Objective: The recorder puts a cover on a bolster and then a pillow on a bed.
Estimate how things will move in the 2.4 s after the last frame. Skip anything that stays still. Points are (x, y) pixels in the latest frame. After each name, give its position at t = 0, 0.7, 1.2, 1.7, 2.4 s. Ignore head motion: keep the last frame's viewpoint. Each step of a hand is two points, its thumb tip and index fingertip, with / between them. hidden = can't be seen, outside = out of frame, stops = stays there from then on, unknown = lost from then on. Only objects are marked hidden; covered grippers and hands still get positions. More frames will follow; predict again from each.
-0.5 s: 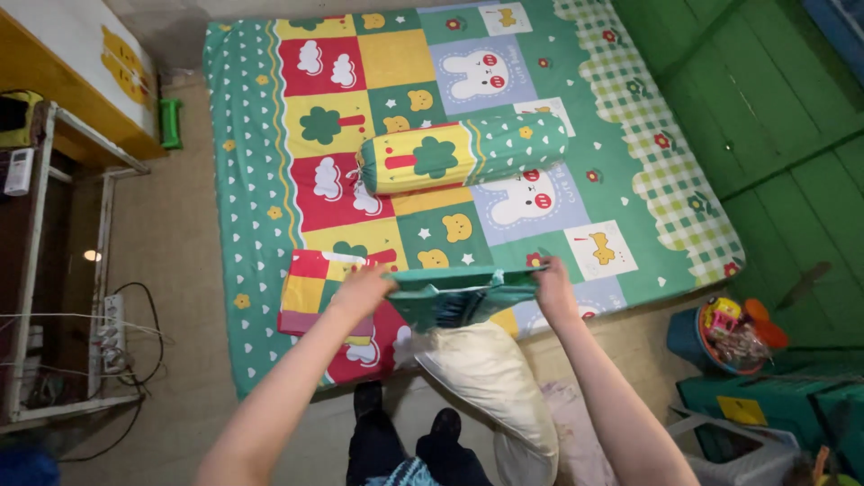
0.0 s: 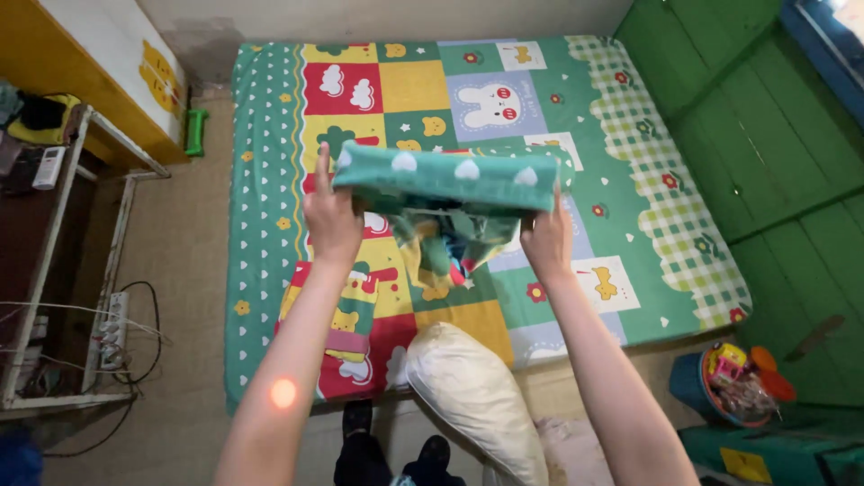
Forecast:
green patterned bolster cover: (445, 209) (431, 308) (406, 225) (418, 305) (427, 308)
white uncovered bolster: (479, 402) (479, 402) (479, 402) (479, 402) (463, 420)
left hand: (359, 212)/(353, 161) (361, 335)/(361, 316) (342, 249)/(333, 229) (380, 357)/(372, 350) (433, 373)/(415, 365)
right hand: (529, 214)/(547, 171) (496, 331)/(490, 311) (465, 218)/(466, 203) (446, 348)/(453, 335) (462, 372)/(460, 363)

